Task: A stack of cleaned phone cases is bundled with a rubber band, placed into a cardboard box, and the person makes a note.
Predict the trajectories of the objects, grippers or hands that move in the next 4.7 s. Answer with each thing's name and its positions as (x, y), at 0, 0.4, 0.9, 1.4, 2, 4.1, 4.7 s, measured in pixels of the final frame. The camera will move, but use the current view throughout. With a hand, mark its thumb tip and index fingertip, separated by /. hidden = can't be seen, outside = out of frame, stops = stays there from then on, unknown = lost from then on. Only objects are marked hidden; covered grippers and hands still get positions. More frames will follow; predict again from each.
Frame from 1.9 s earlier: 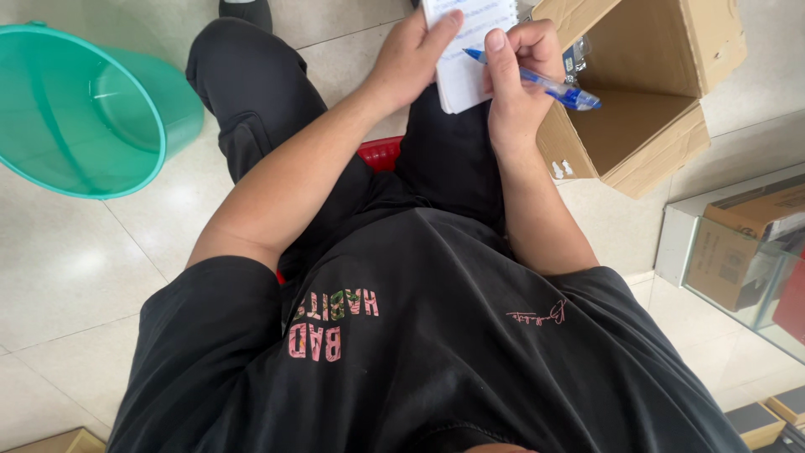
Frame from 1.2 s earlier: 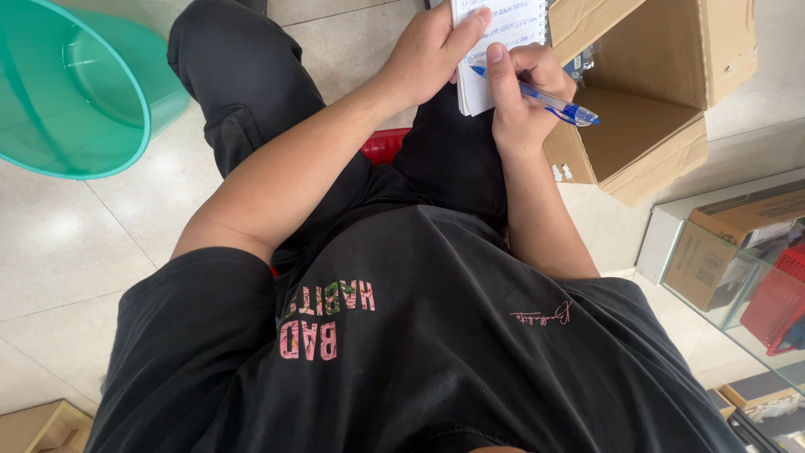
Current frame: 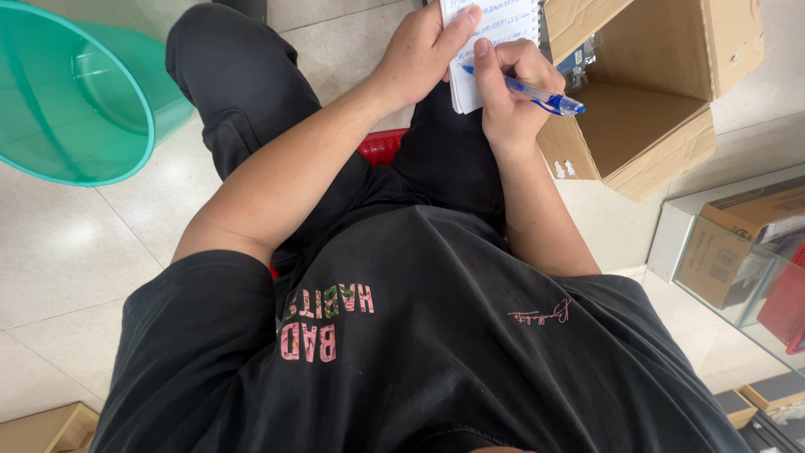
blue ballpoint pen: (525, 89) (528, 87) (523, 88) (534, 88) (531, 92) (543, 80) (544, 86)
left hand: (478, 18)/(478, 47) (477, 18)/(472, 51) (477, 19)/(469, 57) (477, 20)/(469, 57) (475, 24)/(454, 63) (461, 16)/(442, 15) (462, 47)/(469, 48)
right hand: (487, 49)/(494, 81) (491, 46)/(498, 80) (488, 47)/(494, 78) (496, 48)/(505, 81) (493, 51)/(502, 81) (531, 38)/(515, 64) (516, 45)/(516, 73)

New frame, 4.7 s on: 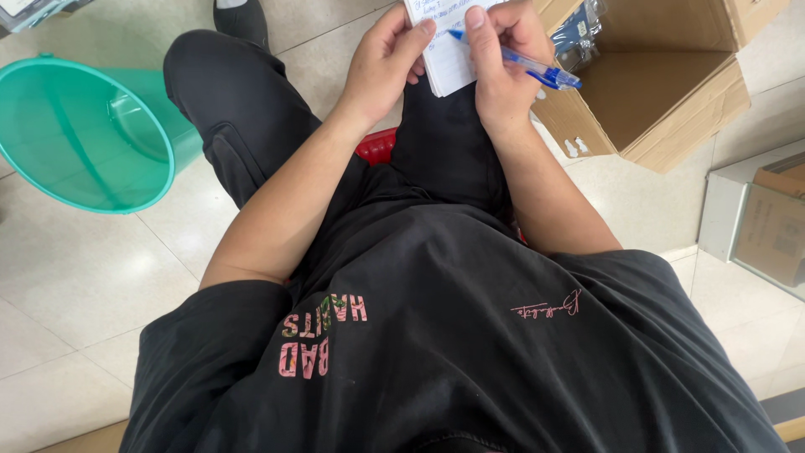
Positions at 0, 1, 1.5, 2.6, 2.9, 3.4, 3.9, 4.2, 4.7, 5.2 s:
blue ballpoint pen: (516, 58) (498, 58) (500, 57) (505, 54) (506, 50) (511, 49) stops
left hand: (432, 34)/(443, 34) (429, 30)/(435, 44) (429, 29)/(433, 44) (430, 28)/(431, 50) stops
right hand: (479, 20)/(487, 49) (456, 22)/(466, 52) (458, 18)/(469, 50) (465, 15)/(473, 50) (468, 14)/(473, 46) (474, 12)/(477, 46) (474, 13)/(476, 46) (478, 10)/(480, 50) (477, 10)/(478, 47) (484, 10)/(481, 44)

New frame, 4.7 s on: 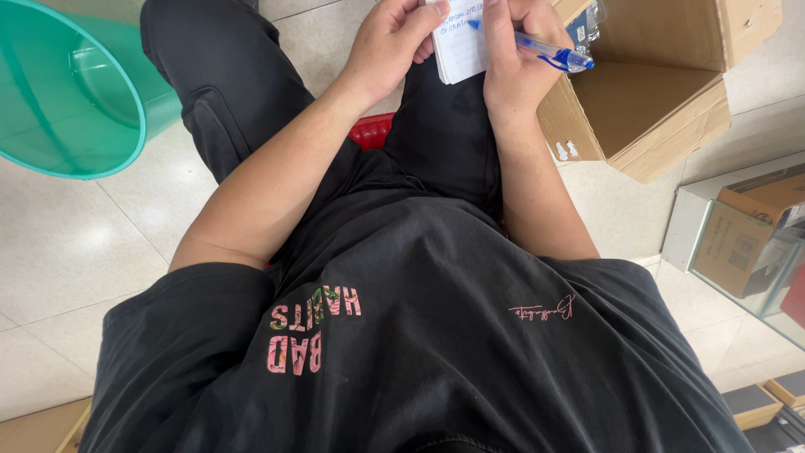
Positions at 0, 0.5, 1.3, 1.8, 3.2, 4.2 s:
right hand: outside/(497, 39) (509, 0)/(501, 36) (506, 2)/(505, 46) outside/(507, 45) outside/(516, 50) outside/(518, 48)

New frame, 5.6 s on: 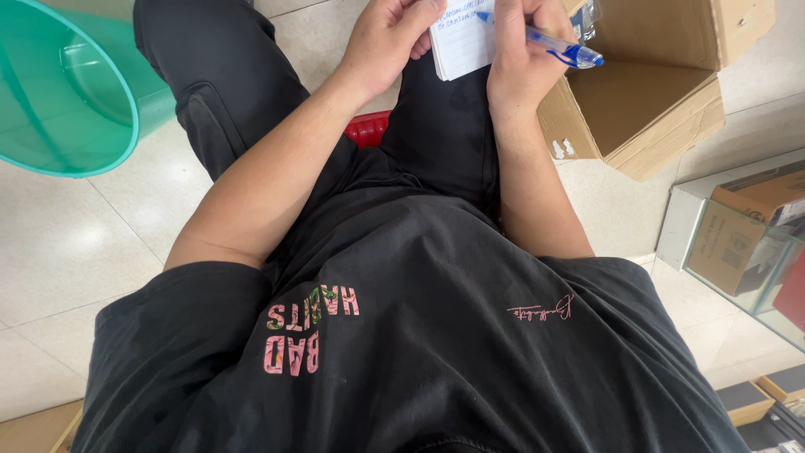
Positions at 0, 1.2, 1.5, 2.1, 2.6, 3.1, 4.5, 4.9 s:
blue ballpoint pen: (541, 38) (546, 38) (573, 48) (561, 51) (546, 40) (544, 38) (550, 37) (551, 36)
left hand: (444, 7)/(436, 42) (444, 8)/(430, 48) (434, 3)/(424, 36) (466, 54)/(470, 38) (468, 54)/(474, 31) (467, 53)/(474, 37) stops
right hand: outside/(519, 45) (526, 2)/(532, 47) (570, 5)/(547, 17) (532, 2)/(536, 23) outside/(517, 36) outside/(522, 45) outside/(532, 46) (529, 0)/(540, 47)

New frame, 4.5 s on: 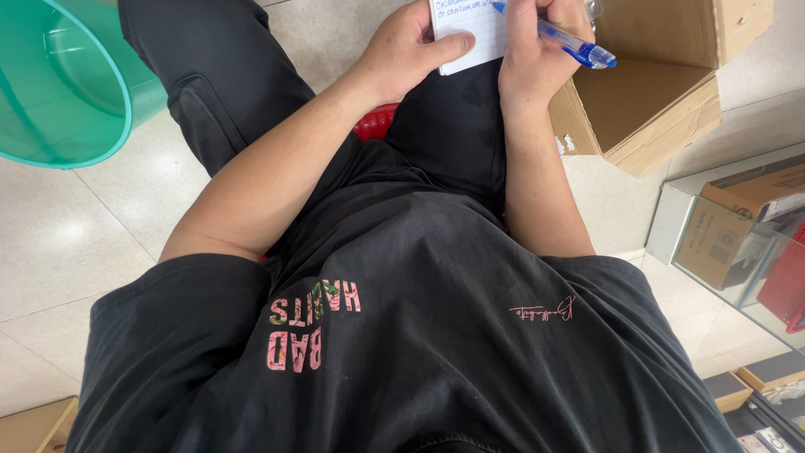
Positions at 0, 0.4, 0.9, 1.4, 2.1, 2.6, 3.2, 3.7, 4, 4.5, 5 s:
small white spiral notebook: (473, 14) (473, 14) (472, 12) (474, 12) (471, 16) (473, 15) (470, 5) outside outside outside outside
blue ballpoint pen: (555, 34) (555, 34) (555, 32) (557, 32) (559, 31) (563, 30) (547, 40) outside outside outside outside
left hand: (470, 47)/(477, 34) (471, 47)/(478, 35) (471, 46)/(478, 31) (471, 46)/(476, 32) (469, 46)/(467, 43) (468, 47)/(474, 37) (471, 48)/(480, 21) (445, 27)/(460, 11) outside outside outside
right hand: outside/(537, 42) outside/(545, 43) outside/(545, 41) outside/(549, 41) outside/(550, 45) outside/(553, 39) outside/(543, 24) outside outside outside outside

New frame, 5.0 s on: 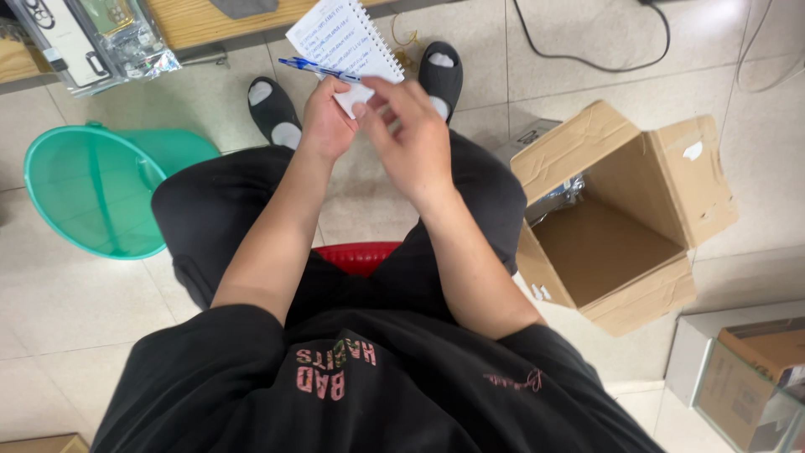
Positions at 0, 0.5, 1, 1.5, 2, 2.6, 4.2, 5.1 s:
small white spiral notebook: (346, 53) (355, 12) outside outside stops
blue ballpoint pen: (321, 69) (339, 8) outside outside outside outside outside hidden
phone cases in clear plastic sleeves: (123, 31) (123, 31) (123, 31) (123, 31) (140, 46) (160, 60) (192, 66) (307, 205)
left hand: (353, 92)/(359, 68) (358, 36)/(360, 26) outside (168, 34)/(169, 72) (116, 34)/(153, 46) (174, 72)/(187, 70) (163, 19)/(138, 59) (325, 262)/(303, 183)
right hand: (364, 115)/(365, 91) (349, 159)/(353, 134) (343, 174)/(347, 146) (337, 175)/(342, 153) (326, 185)/(338, 162) (323, 189)/(334, 165) (313, 198)/(322, 173) (342, 138)/(351, 64)

